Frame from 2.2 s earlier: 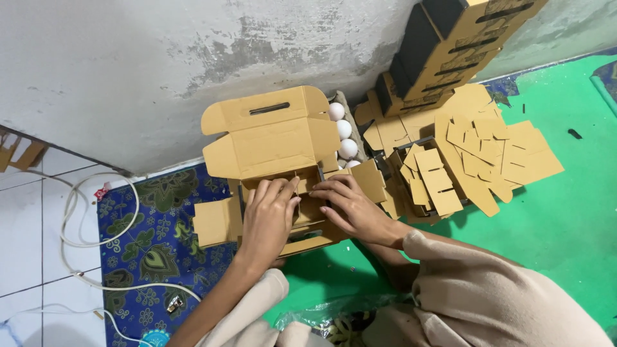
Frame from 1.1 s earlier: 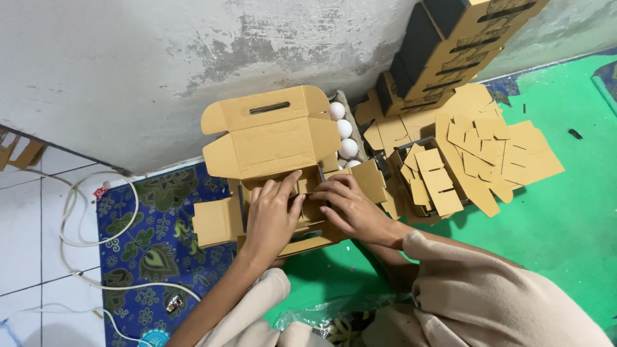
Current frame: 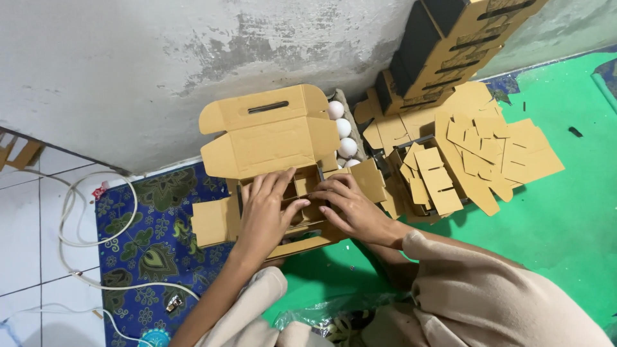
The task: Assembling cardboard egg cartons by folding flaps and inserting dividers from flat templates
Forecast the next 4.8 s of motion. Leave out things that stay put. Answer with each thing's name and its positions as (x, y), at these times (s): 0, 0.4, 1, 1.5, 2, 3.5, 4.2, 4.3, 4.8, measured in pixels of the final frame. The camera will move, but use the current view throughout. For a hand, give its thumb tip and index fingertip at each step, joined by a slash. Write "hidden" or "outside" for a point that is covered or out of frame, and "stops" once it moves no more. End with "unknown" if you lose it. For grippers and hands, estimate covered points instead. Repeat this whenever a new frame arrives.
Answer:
left hand: (307, 202)/(294, 170) (305, 208)/(298, 175) (271, 211)/(266, 190) (275, 207)/(271, 188) (275, 211)/(270, 184) (229, 191)/(231, 179) (237, 201)/(235, 178) (237, 205)/(235, 178) (237, 205)/(236, 172)
right hand: (321, 207)/(312, 194) (322, 206)/(314, 193) (324, 207)/(301, 196) (329, 209)/(299, 200) (328, 208)/(300, 200) (339, 179)/(333, 167) (328, 197)/(333, 170) (330, 200)/(334, 172) (336, 193)/(340, 170)

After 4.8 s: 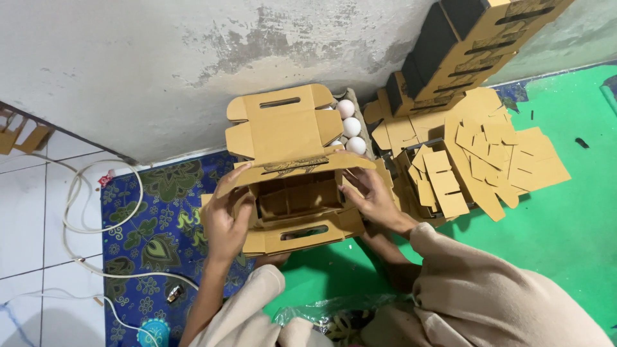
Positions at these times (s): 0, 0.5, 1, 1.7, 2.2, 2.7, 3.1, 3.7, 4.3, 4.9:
left hand: (247, 198)/(247, 165) (253, 191)/(261, 184) (251, 188)/(257, 177) (292, 202)/(292, 190) (304, 200)/(299, 199) (286, 231)/(291, 224) (201, 201)/(201, 185) (257, 201)/(241, 164) (260, 194)/(250, 165) (281, 214)/(254, 163)
right hand: (342, 192)/(348, 169) (338, 188)/(345, 167) (336, 185)/(335, 160) (338, 187)/(344, 173) (332, 187)/(330, 153) (333, 188)/(332, 153) (329, 196)/(333, 151) (326, 215)/(325, 158) (329, 207)/(328, 157) (344, 188)/(347, 153)

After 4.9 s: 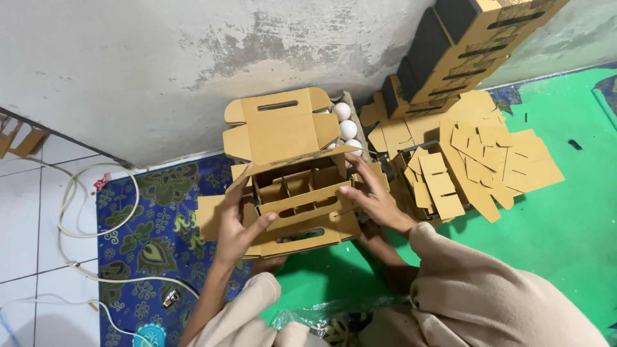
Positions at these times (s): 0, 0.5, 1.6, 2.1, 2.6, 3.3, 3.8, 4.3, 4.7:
brown cardboard egg carton with hen print: (300, 191) (302, 195) (300, 188) (298, 178) (300, 178) (300, 182) stops
left hand: (280, 215)/(253, 164) (275, 200)/(263, 170) (287, 214)/(262, 173) (270, 198)/(244, 169) (268, 198)/(250, 177) (245, 191)/(253, 180) (249, 193)/(257, 188) (251, 194)/(248, 171) (258, 196)/(257, 171)
right hand: (342, 189)/(346, 154) (344, 189)/(347, 159) (329, 202)/(332, 161) (335, 192)/(350, 145) (333, 193)/(341, 152) (356, 170)/(341, 158) (351, 156)/(344, 160) (348, 163)/(345, 162) (348, 163)/(345, 162)

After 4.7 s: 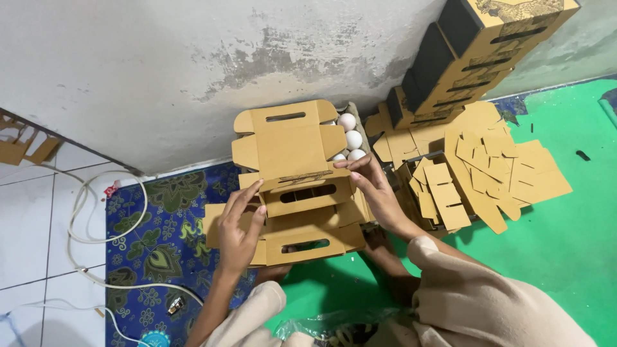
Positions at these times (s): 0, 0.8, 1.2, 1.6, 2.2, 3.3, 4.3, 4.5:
left hand: (263, 205)/(262, 180) (259, 201)/(264, 186) (261, 203)/(265, 189) (263, 205)/(266, 191) (278, 205)/(279, 186) (308, 213)/(294, 177) (290, 216)/(255, 175) (281, 220)/(265, 183)
right hand: (352, 174)/(349, 172) (351, 179)/(339, 170) (350, 184)/(335, 177) (348, 189)/(334, 181) (342, 188)/(335, 185) (332, 190)/(331, 169) (329, 203)/(334, 160) (327, 213)/(337, 170)

